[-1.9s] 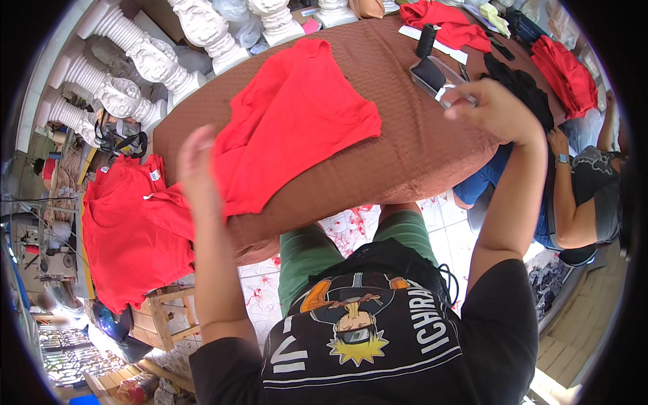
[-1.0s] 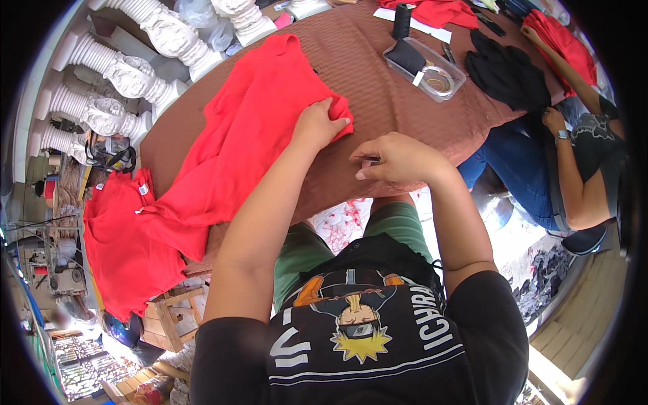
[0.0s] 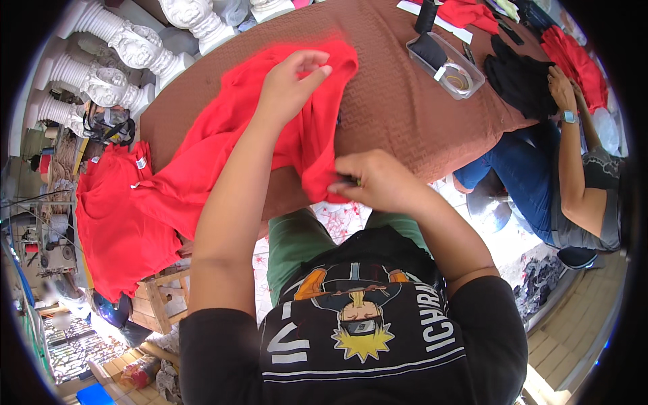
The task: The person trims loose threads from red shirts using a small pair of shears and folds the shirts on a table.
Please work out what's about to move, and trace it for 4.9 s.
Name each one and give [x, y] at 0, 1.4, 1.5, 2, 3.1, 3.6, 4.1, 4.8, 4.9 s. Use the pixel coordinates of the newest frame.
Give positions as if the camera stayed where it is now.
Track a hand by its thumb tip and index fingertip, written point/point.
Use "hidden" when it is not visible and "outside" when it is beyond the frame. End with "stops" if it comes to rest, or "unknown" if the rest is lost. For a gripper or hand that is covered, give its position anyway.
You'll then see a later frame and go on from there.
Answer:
red shirt with black logo patch: [228, 127] [266, 134] [265, 134] [267, 141] [279, 130] [276, 138] [264, 142] [302, 146] [303, 150]
small thread shears: [347, 179] [371, 140] [373, 138] [378, 137] [403, 102] [415, 100] [463, 102] [418, 65] [418, 78]
left hand: [326, 73]/[323, 57] [333, 155]/[330, 148] [332, 155]/[329, 149] [262, 188]/[247, 161] [285, 146]/[299, 142] [319, 161]/[334, 162] [326, 188]/[338, 168] [265, 126]/[261, 115] [289, 141]/[283, 132]
right hand: [334, 191]/[339, 179] [355, 143]/[356, 135] [356, 142]/[357, 135] [360, 139]/[364, 133] [371, 109]/[376, 119] [391, 110]/[389, 107] [457, 110]/[449, 97] [402, 69]/[404, 48] [402, 76]/[409, 36]

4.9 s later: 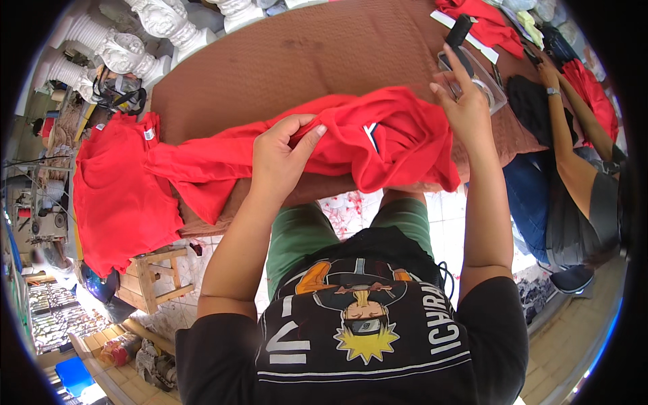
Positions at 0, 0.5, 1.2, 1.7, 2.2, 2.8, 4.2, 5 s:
red shirt with black logo patch: [334, 140] [339, 139] [338, 127] [311, 131] [312, 125] [299, 125] [315, 127] [291, 119]
small thread shears: [453, 89] [438, 119] [400, 139] [408, 135] [476, 122] [384, 146] [460, 125] [463, 134]
left hand: [320, 128]/[314, 118] [328, 148]/[321, 130] [329, 147]/[337, 125] [346, 162]/[354, 146] [198, 97]/[188, 86] [301, 156]/[288, 142] [223, 130]/[220, 118] [316, 150]/[317, 133]
right hand: [436, 84]/[450, 47] [410, 114]/[410, 76] [367, 139]/[372, 126] [375, 132]/[376, 122] [446, 105]/[445, 96] [370, 153]/[376, 123] [446, 128]/[450, 115] [443, 134]/[451, 137]

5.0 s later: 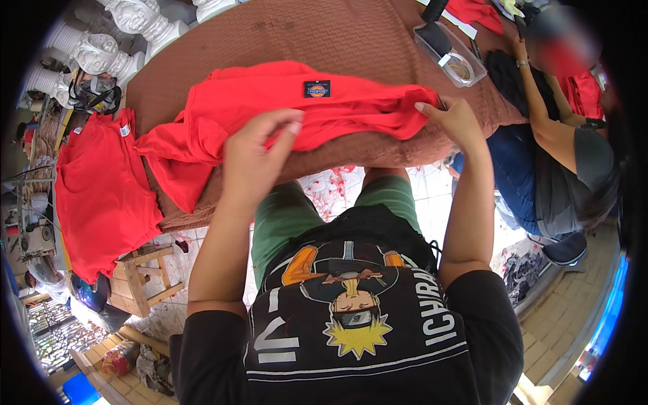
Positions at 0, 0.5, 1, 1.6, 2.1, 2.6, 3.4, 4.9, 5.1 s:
red shirt with black logo patch: [263, 99] [287, 111] [269, 106] [265, 111] [272, 105] [276, 113] [250, 103] [243, 115] [240, 119]
small thread shears: [441, 103] [459, 112] [456, 110] [415, 105] [418, 104] [439, 101] hidden [402, 104] [402, 102]
left hand: [288, 126]/[288, 109] [271, 97]/[270, 78] [338, 135]/[341, 123] [336, 120]/[328, 94] [353, 123]/[341, 90] outside/[492, 399] [306, 120]/[296, 91] [318, 126]/[307, 97] [320, 126]/[304, 98]
right hand: [421, 104]/[429, 107] [461, 79]/[450, 81] [448, 81]/[437, 83] [386, 110]/[379, 104] [391, 107]/[380, 96] [418, 87]/[413, 87] [362, 86]/[371, 87] [386, 97]/[387, 96] [387, 95]/[383, 95]

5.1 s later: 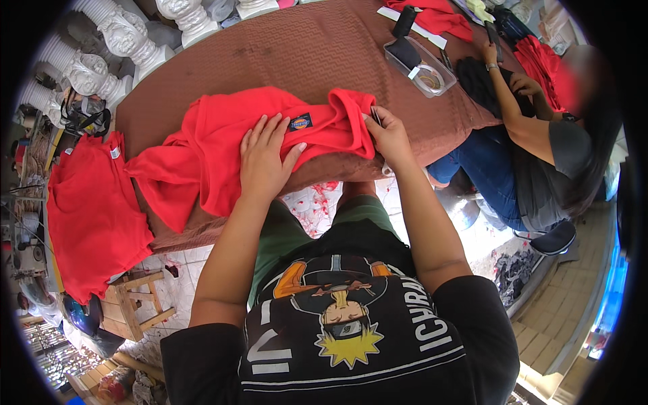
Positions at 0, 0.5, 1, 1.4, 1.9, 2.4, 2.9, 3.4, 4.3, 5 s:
red shirt with black logo patch: [225, 142] [234, 133] [271, 66] [271, 52] [240, 48] [268, 92] [262, 86] [261, 39] [235, 135] [258, 110]
small thread shears: [377, 117] [397, 117] [507, 43] [525, 17] [475, 33] [436, 50] [466, 55] [500, 62] [466, 106] [395, 116]
left hand: [300, 145]/[285, 119] [294, 145]/[282, 117] [144, 66]/[148, 50] [117, 18]/[119, 9] unknown
right hand: [362, 112]/[358, 113] [385, 101]/[385, 104] outside/[510, 1] unknown

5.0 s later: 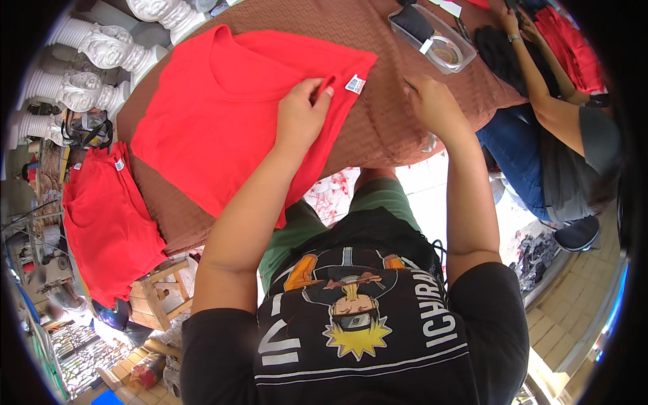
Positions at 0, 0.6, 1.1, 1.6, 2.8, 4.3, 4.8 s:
red shirt with black logo patch: [238, 116] [238, 110] [244, 109] [242, 108] [227, 103] [217, 143] [217, 140]
small thread shears: [401, 105] [380, 104] [430, 96] [385, 105] [401, 102] [364, 163] [333, 159]
left hand: [331, 93]/[324, 82] [298, 75]/[299, 72] [317, 80]/[320, 76] [319, 86]/[322, 81] [345, 47]/[339, 42] [277, 159]/[276, 141] [280, 157]/[278, 140]
right hand: [403, 98]/[402, 83] [378, 115]/[382, 110] [408, 109]/[408, 106] [378, 116]/[381, 110] [384, 108]/[382, 114] [321, 181]/[326, 177] [309, 168]/[310, 156]

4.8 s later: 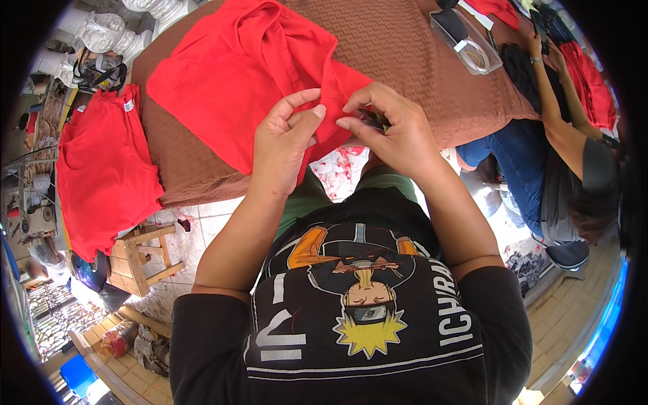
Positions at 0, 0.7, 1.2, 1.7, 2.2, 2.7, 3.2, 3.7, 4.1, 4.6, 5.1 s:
red shirt with black logo patch: [253, 81] [257, 85] [257, 84] [235, 79] [274, 73] [295, 86] [292, 83] [316, 74] [315, 59] stops
small thread shears: [375, 117] [384, 99] [412, 105] [417, 110] [459, 25] [472, 79] [425, 55] [475, 40] [432, 66] [417, 74] [416, 98]
left hand: [319, 107]/[317, 93] [353, 142]/[358, 124] [334, 131]/[345, 122] [326, 62]/[317, 35] outside [186, 35]/[157, 30] [207, 10]/[207, 8] [189, 5]/outside unknown
right hand: [349, 122]/[353, 110] [356, 97]/[362, 107] [405, 71]/[400, 73] [400, 80]/[396, 81] [429, 21]/[425, 23] [457, 87]/[457, 84] [410, 56]/[410, 55] [461, 30]/[462, 23] [416, 72]/[416, 60] [401, 80]/[398, 67] [405, 110]/[414, 98]

